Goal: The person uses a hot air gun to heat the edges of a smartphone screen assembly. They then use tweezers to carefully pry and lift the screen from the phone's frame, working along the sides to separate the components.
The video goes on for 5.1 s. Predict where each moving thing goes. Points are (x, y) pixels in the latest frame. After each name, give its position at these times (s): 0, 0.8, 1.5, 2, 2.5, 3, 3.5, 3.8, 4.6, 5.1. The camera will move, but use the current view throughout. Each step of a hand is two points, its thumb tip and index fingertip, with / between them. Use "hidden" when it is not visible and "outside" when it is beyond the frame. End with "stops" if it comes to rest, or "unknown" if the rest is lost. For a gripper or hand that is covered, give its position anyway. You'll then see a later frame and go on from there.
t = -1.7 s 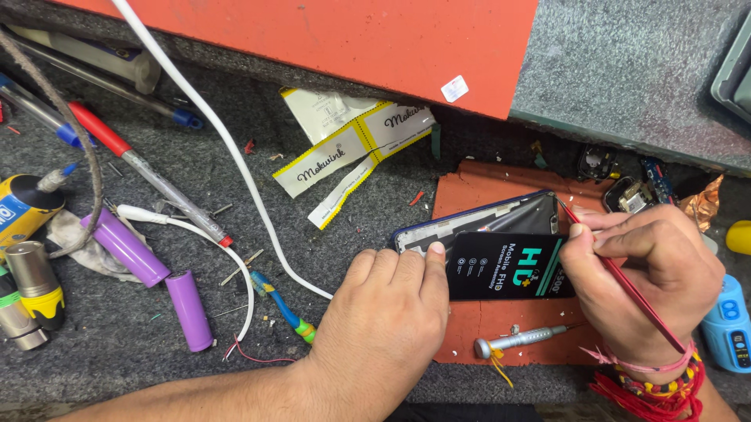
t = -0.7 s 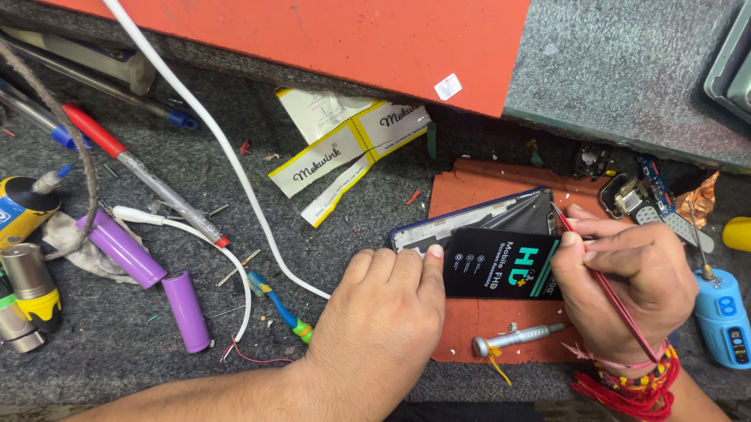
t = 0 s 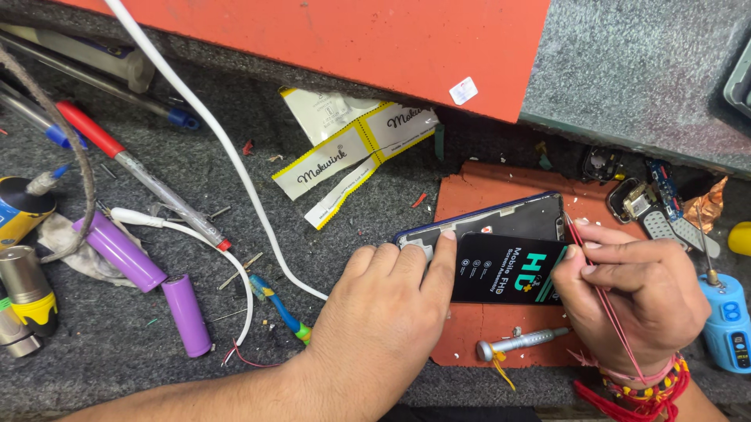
red tweezers: (603, 295) (602, 281) (605, 294) (600, 286) (613, 269) (636, 237) (640, 223) (649, 214) (648, 300) (659, 237)
left hand: (427, 297)/(442, 233) (424, 295)/(441, 236) (424, 296)/(441, 232) (424, 298)/(441, 234) (423, 299)/(441, 235) (425, 299)/(443, 235) (423, 295)/(442, 233) (425, 296)/(442, 233) (455, 320)/(456, 309) (430, 328)/(434, 211)
right hand: (572, 247)/(597, 272) (566, 229)/(588, 259) (571, 244)/(595, 271) (564, 235)/(588, 260) (578, 229)/(602, 245) (598, 212)/(630, 223) (602, 206)/(627, 215) (614, 203)/(644, 214) (596, 296)/(625, 288) (588, 219)/(621, 222)

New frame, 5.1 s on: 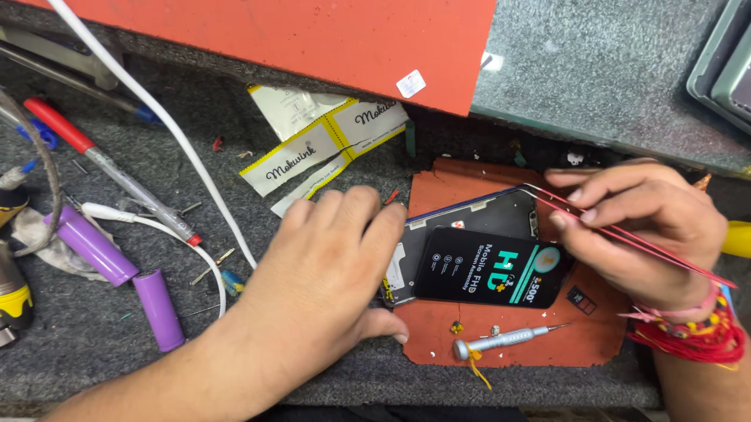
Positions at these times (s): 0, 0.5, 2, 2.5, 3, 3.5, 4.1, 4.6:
red tweezers: (628, 237) (628, 266) (619, 280) (626, 265) (631, 267) (625, 254) (621, 258) (604, 261)
left hand: (399, 331)/(399, 213) (383, 311)/(411, 202) (384, 305)/(414, 206) (383, 306)/(418, 203) (383, 306)/(415, 205) stops
right hand: (560, 220)/(590, 221) (563, 236)/(596, 249) (557, 251)/(589, 265) (560, 247)/(591, 251) (565, 242)/(596, 251) (562, 240)/(590, 242) (545, 243)/(578, 243) (541, 242)/(567, 245)

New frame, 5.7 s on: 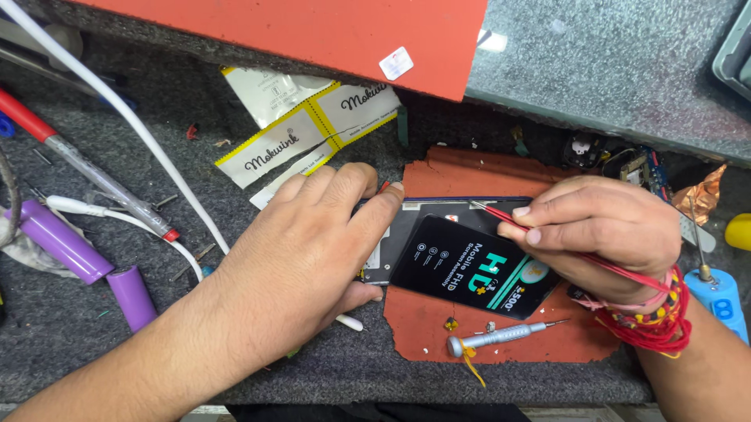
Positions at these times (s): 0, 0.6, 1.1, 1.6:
red tweezers: (571, 249) (559, 244) (540, 240) (561, 250)
right hand: (515, 236)/(537, 231) (496, 236)/(516, 228) (483, 236)/(503, 229) (499, 223)/(531, 232)

